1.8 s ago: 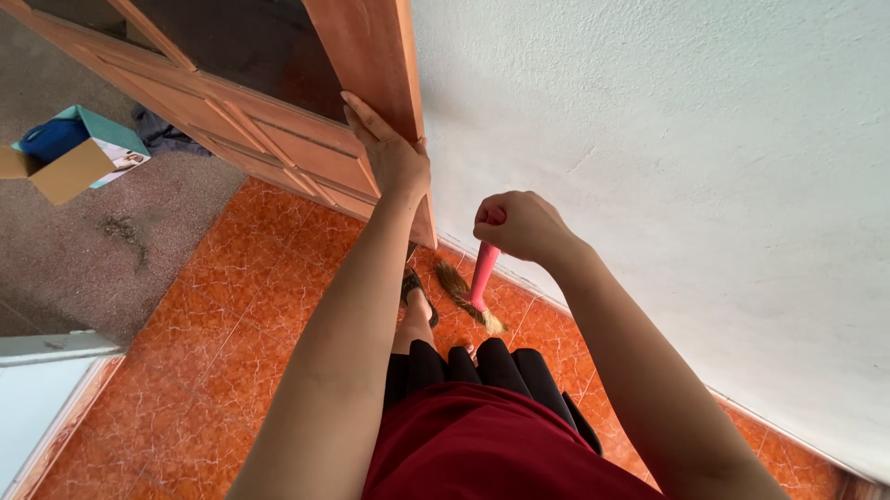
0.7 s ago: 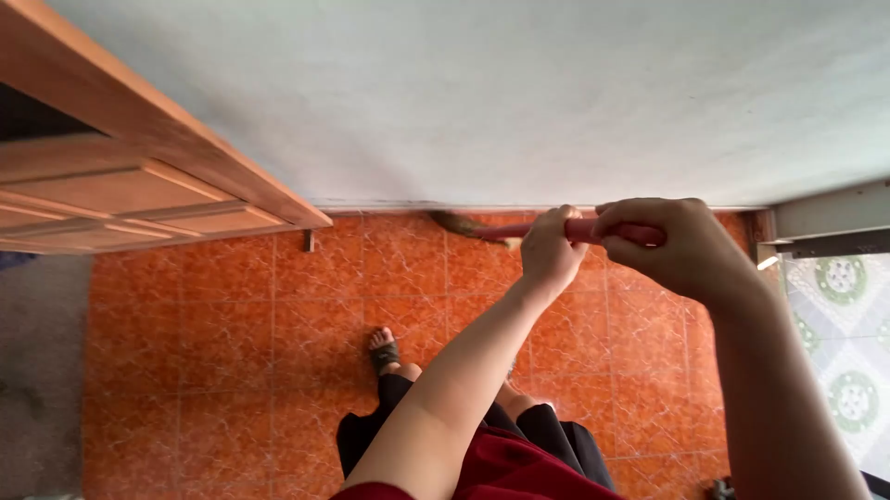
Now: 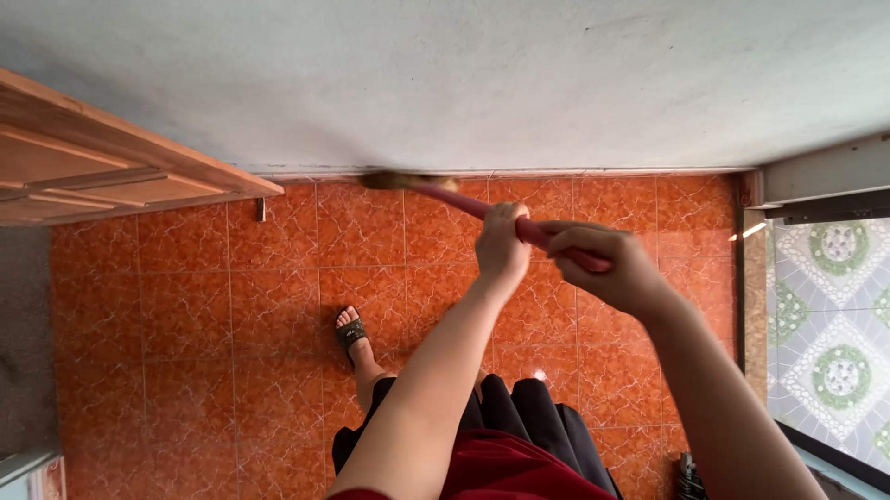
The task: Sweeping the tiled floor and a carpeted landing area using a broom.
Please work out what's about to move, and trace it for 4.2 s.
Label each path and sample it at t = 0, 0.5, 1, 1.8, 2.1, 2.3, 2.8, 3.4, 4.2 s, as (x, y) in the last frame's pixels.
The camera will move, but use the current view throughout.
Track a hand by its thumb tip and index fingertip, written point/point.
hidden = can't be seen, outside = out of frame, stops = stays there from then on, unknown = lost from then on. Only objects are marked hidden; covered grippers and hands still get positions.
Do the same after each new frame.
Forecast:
straw broom with pink handle: (466, 204) (389, 207) (268, 221) (204, 261) (265, 266) (217, 293) (144, 335) (239, 455) outside
left hand: (522, 222)/(521, 220) (451, 220)/(451, 221) (357, 222)/(350, 222) (304, 249)/(296, 251) (342, 274)/(338, 275) (297, 300)/(296, 305) (253, 329)/(249, 339) (312, 462)/(314, 464) outside
right hand: (560, 265)/(550, 251) (477, 260)/(467, 248) (315, 259)/(306, 248) (233, 279)/(229, 264) (295, 289)/(306, 275) (260, 315)/(263, 305) (217, 385)/(219, 373) outside outside

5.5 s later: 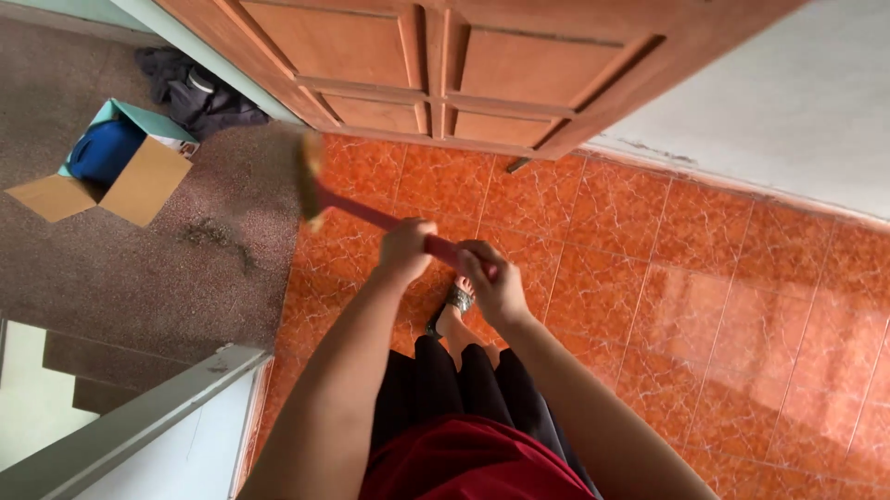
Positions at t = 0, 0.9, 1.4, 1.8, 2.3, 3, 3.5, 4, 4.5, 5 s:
straw broom with pink handle: (373, 217) (275, 228) (258, 194) (220, 168) (215, 164) (318, 224) (624, 267) (766, 253) outside outside
left hand: (436, 237)/(436, 241) (351, 243)/(351, 244) (322, 223)/(325, 215) (298, 204)/(297, 201) (301, 205)/(299, 200) (394, 240)/(405, 233) (639, 317)/(641, 305) (754, 302)/(754, 293) (875, 358)/(878, 355) outside
right hand: (470, 254)/(464, 246) (343, 247)/(348, 239) (284, 236)/(283, 218) (252, 236)/(253, 215) (272, 252)/(266, 237) (405, 246)/(410, 238) (700, 345)/(700, 322) (831, 337)/(830, 318) outside outside

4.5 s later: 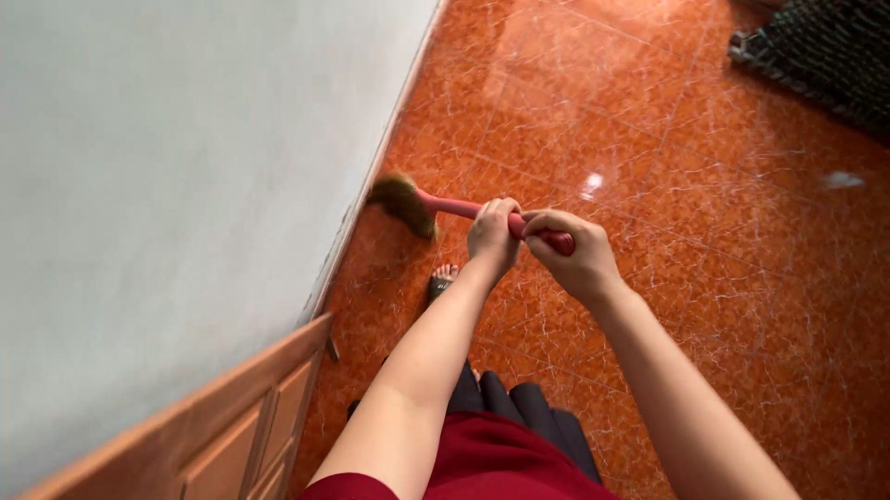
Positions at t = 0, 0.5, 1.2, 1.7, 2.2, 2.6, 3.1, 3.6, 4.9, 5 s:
straw broom with pink handle: (456, 207) (511, 156) (530, 264) (446, 83) (583, 22) outside outside (780, 183) (560, 350) (553, 356)
left hand: (519, 224)/(516, 219) (559, 216)/(558, 214) (564, 326)/(565, 316) (471, 153)/(477, 148) (561, 89)/(569, 90) outside outside (728, 36)/(737, 42) (578, 245)/(578, 254) (576, 257)/(576, 265)
right hand: (529, 243)/(526, 227) (585, 223)/(580, 211) (563, 347)/(567, 331) (466, 160)/(469, 148) (548, 38)/(559, 30) outside outside (758, 202)/(770, 210) (514, 363)/(521, 366) (507, 383)/(513, 386)

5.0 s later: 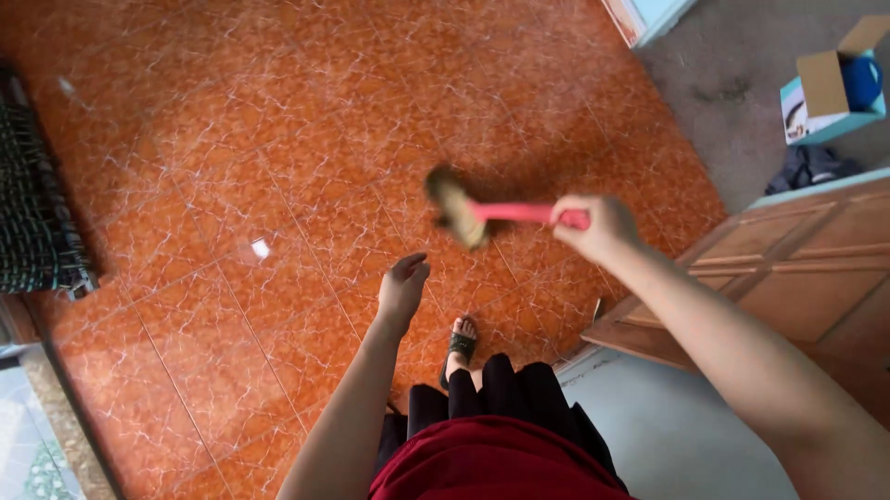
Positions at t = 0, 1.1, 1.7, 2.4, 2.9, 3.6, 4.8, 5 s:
straw broom with pink handle: (512, 212) (356, 160) (471, 9) outside outside outside outside outside
left hand: (428, 262)/(425, 251) (330, 181)/(334, 180) (323, 101)/(332, 105) (284, 19)/(297, 31) outside outside outside outside
right hand: (562, 224)/(561, 220) (429, 155)/(425, 150) (403, 43)/(407, 41) outside outside outside outside outside

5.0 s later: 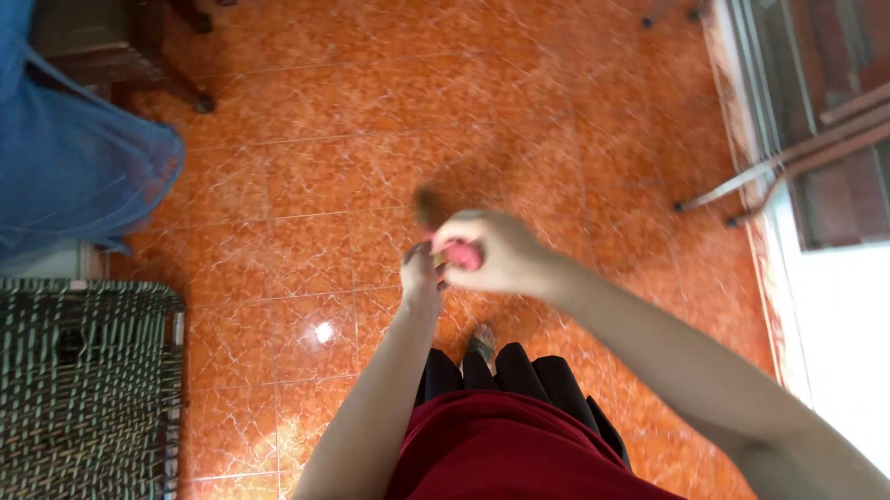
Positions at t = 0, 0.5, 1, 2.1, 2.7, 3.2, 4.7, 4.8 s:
straw broom with pink handle: (442, 239) (359, 164) (496, 83) outside outside outside outside outside
left hand: (422, 244)/(433, 240) (407, 181)/(419, 180) (485, 112)/(499, 104) (601, 23)/(608, 18) outside outside (757, 2)/(752, 7) outside
right hand: (435, 282)/(425, 262) (390, 173)/(391, 162) (445, 100)/(451, 82) outside outside outside outside outside

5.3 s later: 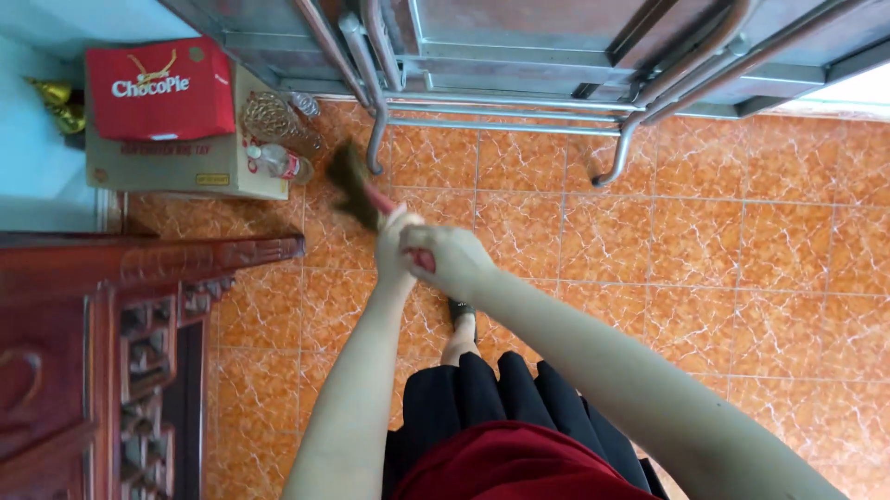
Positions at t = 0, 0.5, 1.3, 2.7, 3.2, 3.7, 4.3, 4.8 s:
straw broom with pink handle: (381, 203) (388, 184) (636, 204) outside outside outside outside (851, 411)
left hand: (418, 218)/(420, 222) (438, 215)/(440, 219) (646, 273)/(649, 270) outside outside outside outside (853, 465)/(806, 451)
right hand: (408, 259)/(404, 242) (430, 232)/(430, 216) (668, 296)/(680, 281) outside outside outside outside outside

